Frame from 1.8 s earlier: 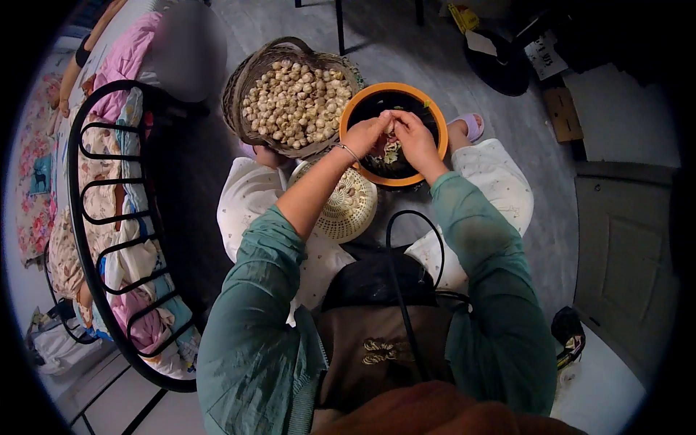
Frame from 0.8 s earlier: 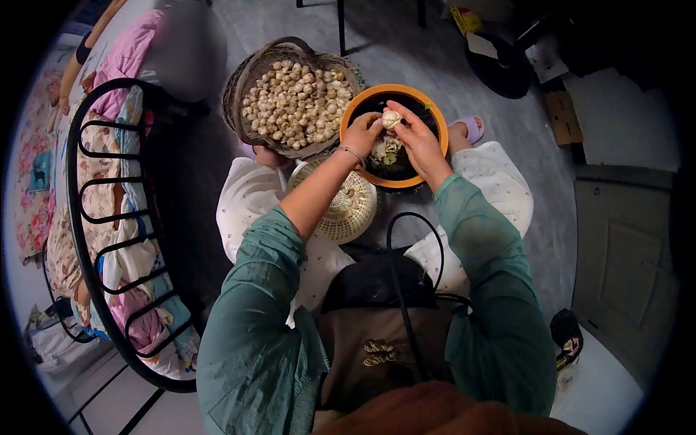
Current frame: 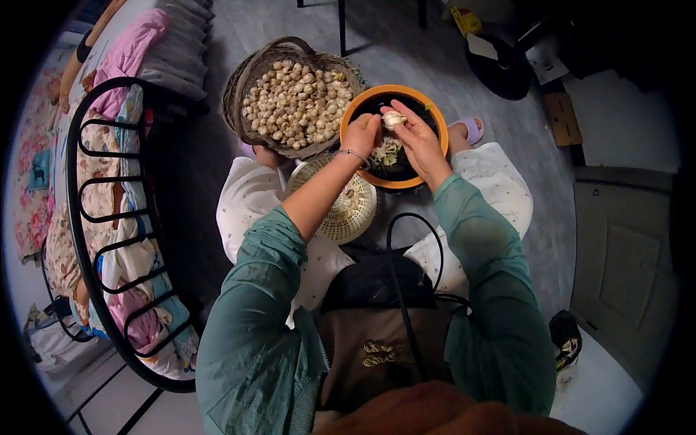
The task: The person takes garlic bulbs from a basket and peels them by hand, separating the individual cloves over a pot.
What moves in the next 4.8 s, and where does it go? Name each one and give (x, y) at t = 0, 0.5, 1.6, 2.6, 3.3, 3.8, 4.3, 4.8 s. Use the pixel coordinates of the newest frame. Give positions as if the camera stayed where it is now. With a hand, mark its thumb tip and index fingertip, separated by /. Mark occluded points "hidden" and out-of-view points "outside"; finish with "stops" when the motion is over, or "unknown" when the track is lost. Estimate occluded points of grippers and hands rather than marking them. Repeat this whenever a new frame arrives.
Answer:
left hand: (378, 112)/(381, 124) (386, 110)/(392, 125) (390, 116)/(395, 113) (388, 116)/(395, 115) (396, 124)/(394, 130) (393, 124)/(393, 132) (386, 121)/(389, 119) (384, 117)/(386, 116)
right hand: (396, 122)/(391, 100) (389, 128)/(388, 103) (400, 115)/(397, 102) (392, 125)/(393, 109) (397, 129)/(393, 117) (399, 123)/(392, 118) (403, 113)/(396, 119) (400, 117)/(397, 116)

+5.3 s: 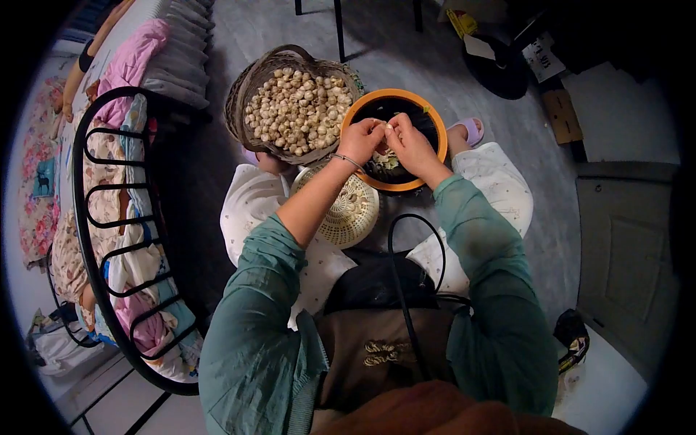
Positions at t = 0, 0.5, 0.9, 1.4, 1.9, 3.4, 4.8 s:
left hand: (386, 123)/(390, 129) (382, 121)/(387, 128) (386, 118)/(389, 129) (385, 120)/(385, 136) (381, 114)/(384, 135) (384, 113)/(387, 122) (378, 112)/(393, 109)
right hand: (386, 128)/(392, 124) (396, 119)/(391, 120) (399, 115)/(391, 122) (395, 117)/(395, 127) (388, 123)/(386, 120) (414, 104)/(399, 118) (414, 115)/(405, 108)

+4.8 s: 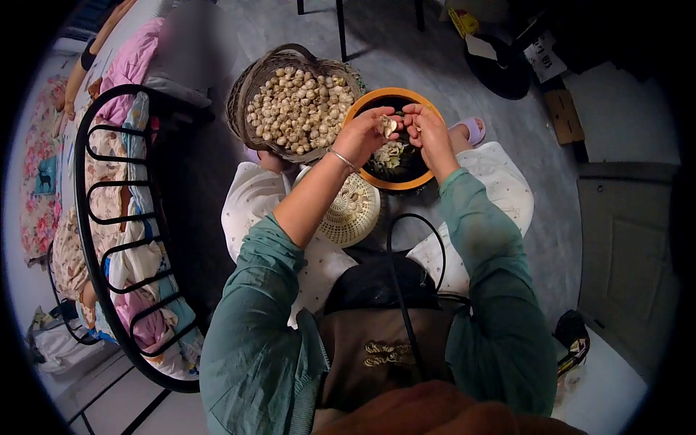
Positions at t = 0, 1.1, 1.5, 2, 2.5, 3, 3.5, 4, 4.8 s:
left hand: (379, 110)/(394, 108) (390, 122)/(384, 134) (387, 120)/(389, 130) (388, 123)/(390, 133) (384, 117)/(394, 133) (381, 114)/(393, 125) (383, 112)/(395, 121) (385, 117)/(394, 119) (380, 110)/(382, 117)
right hand: (415, 114)/(406, 107) (393, 116)/(393, 116) (394, 119)/(396, 122) (400, 118)/(400, 123) (406, 108)/(399, 106) (393, 120)/(394, 120) (410, 107)/(406, 106) (398, 114)/(400, 113) (395, 115)/(396, 118)

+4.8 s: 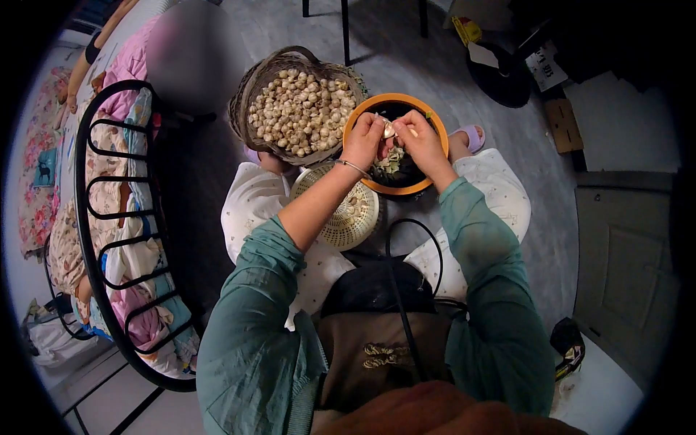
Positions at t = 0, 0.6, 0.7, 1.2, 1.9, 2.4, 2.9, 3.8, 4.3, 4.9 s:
garlic bulb: (388, 129) (396, 130) (396, 133) (387, 126) (394, 130) (391, 131) (392, 129) (392, 130) (405, 134) (374, 192)
left hand: (383, 116)/(384, 122) (387, 119)/(385, 123) (390, 120)/(386, 122) (380, 111)/(386, 120) (381, 115)/(382, 120) (377, 109)/(382, 116) (384, 116)/(391, 132) (384, 116)/(388, 137) (398, 128)/(394, 141) (360, 103)/(361, 97)
right hand: (397, 121)/(397, 124) (391, 131)/(396, 122) (389, 133)/(393, 123) (407, 114)/(405, 123) (388, 130)/(392, 125) (391, 124)/(394, 125) (393, 124)/(394, 126) (398, 118)/(396, 123) (410, 113)/(397, 121) (370, 172)/(360, 180)

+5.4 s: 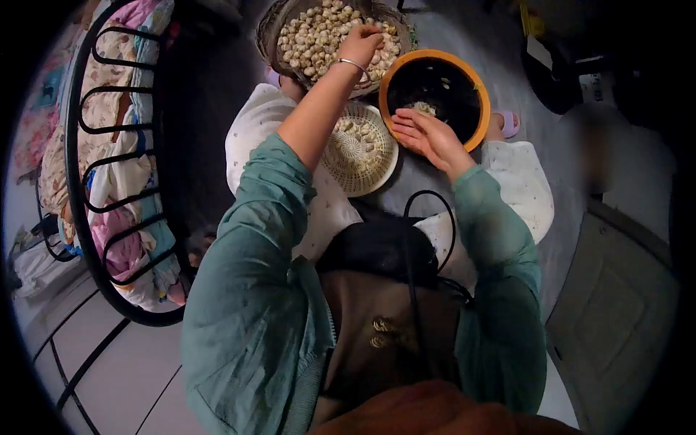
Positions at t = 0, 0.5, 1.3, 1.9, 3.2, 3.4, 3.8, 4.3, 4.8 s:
garlic bulb: hidden hidden (376, 28) (443, 84) (442, 86) (449, 77) (441, 77) (440, 84) (443, 83)
left hand: (381, 32)/(378, 28) (361, 73)/(358, 66) (386, 26)/(371, 27) (441, 89)/(443, 73) (432, 87)/(430, 79) (440, 77)/(437, 71) (445, 76)/(435, 75) (445, 84)/(435, 80) (445, 79)/(440, 78)
right hand: (414, 110)/(398, 111) (442, 94)/(427, 90) (482, 78)/(474, 70) (446, 86)/(446, 69) (442, 92)/(448, 76) (444, 86)/(452, 67) (445, 86)/(448, 65) (450, 82)/(442, 71) (449, 82)/(446, 75)

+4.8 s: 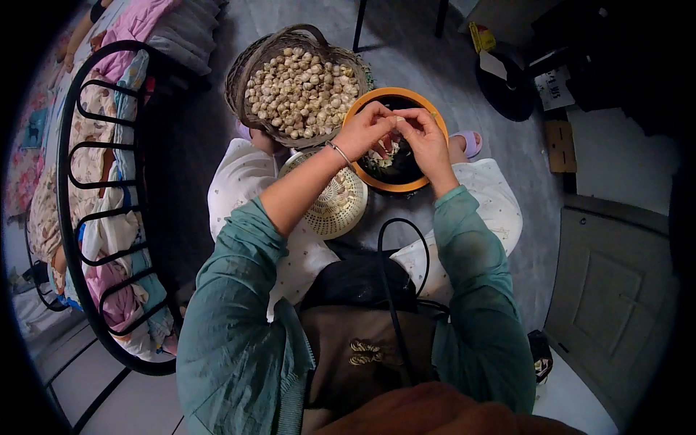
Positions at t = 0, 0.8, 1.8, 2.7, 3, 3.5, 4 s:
left hand: (395, 118)/(392, 117) (394, 122)/(388, 120) (386, 118)/(386, 114) (394, 118)/(388, 127) stops
right hand: (400, 120)/(397, 113) (394, 125)/(389, 118) (406, 118)/(401, 105) (410, 115)/(396, 114) (404, 117)/(397, 117) (410, 116)/(402, 120) (412, 113)/(402, 121)

